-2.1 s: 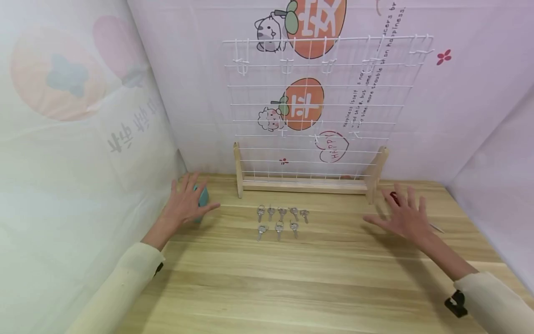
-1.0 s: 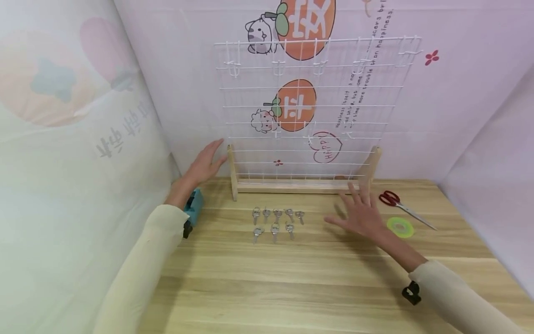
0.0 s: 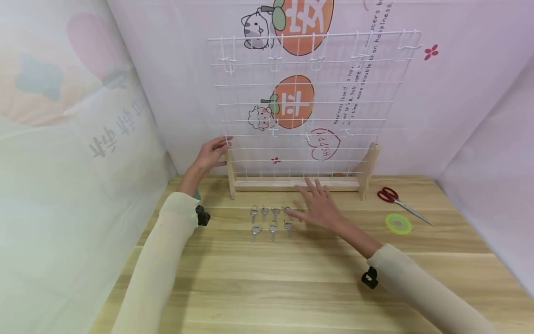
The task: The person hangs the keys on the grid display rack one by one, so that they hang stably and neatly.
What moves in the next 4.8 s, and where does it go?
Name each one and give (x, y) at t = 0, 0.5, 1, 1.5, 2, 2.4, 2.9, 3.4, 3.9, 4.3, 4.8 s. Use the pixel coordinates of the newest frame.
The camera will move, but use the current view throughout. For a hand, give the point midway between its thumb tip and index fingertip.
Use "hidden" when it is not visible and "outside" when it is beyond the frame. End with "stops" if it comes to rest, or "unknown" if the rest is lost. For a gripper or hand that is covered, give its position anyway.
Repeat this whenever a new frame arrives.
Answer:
silver key with ring: (254, 213) (254, 213) (254, 213) (254, 213) (252, 213) (248, 213) (248, 214) (249, 215) (246, 205) (239, 183) (226, 142)
right hand: (298, 199) (277, 196) (263, 200) (258, 205) (257, 207) (254, 209) (253, 210) (252, 210) (252, 200) (246, 177) (237, 132)

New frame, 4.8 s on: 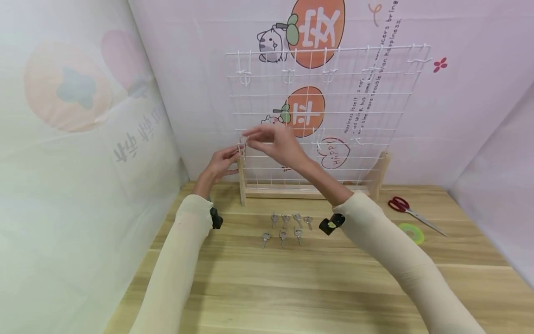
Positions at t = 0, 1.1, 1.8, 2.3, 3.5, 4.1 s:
silver key with ring: (242, 148) (241, 91) (244, 87) stops
right hand: (251, 140) (248, 76) (268, 100) (274, 132) (282, 196) (279, 210)

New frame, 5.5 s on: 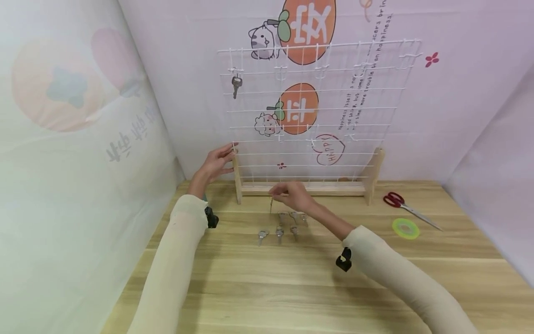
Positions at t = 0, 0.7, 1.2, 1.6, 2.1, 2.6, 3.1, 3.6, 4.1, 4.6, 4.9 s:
silver key with ring: (271, 204) (277, 147) (281, 92) (282, 80) stops
right hand: (277, 195) (283, 138) (288, 84) (289, 66) (291, 70) (295, 90) (296, 126) (296, 162) (293, 193) (289, 207) (287, 212)

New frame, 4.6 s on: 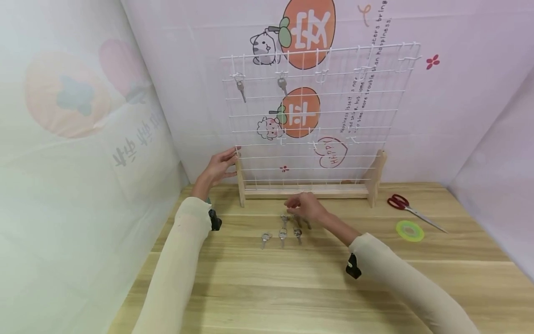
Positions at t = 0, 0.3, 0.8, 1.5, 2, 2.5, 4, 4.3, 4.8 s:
silver key with ring: (285, 220) (285, 220) (284, 220) (284, 198) (287, 177) (296, 148) (328, 83) (327, 83) (322, 83)
right hand: (292, 208) (290, 214) (288, 213) (290, 191) (294, 169) (302, 136) (339, 68) (338, 71) (338, 82)

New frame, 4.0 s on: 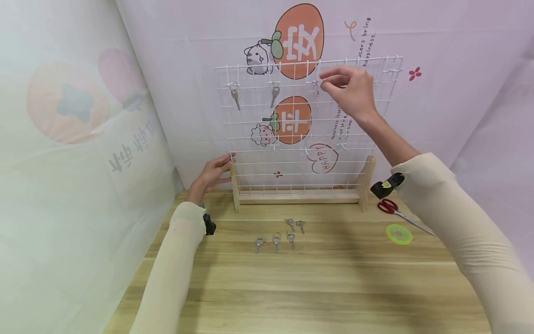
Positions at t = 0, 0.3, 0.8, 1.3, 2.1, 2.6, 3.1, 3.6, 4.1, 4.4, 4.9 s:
right hand: (328, 78) (326, 81) (326, 91) (322, 115) (312, 149) (307, 168) (300, 189) (297, 204) (294, 213) (294, 216) (291, 220)

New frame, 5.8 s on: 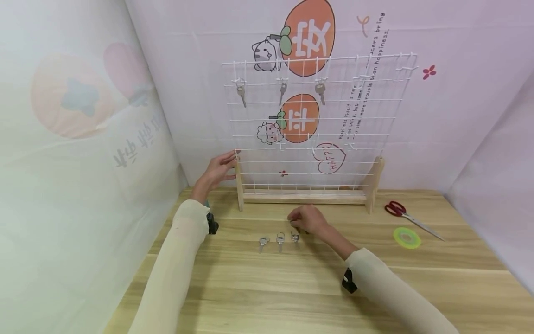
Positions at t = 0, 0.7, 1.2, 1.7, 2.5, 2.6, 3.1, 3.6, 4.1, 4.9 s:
silver key with ring: (295, 225) (294, 226) (296, 226) (295, 215) (312, 184) (314, 179) (329, 147) (354, 111) (373, 85) (366, 89)
right hand: (295, 221) (294, 220) (296, 219) (300, 210) (317, 178) (320, 172) (335, 140) (360, 102) (382, 75) (382, 77)

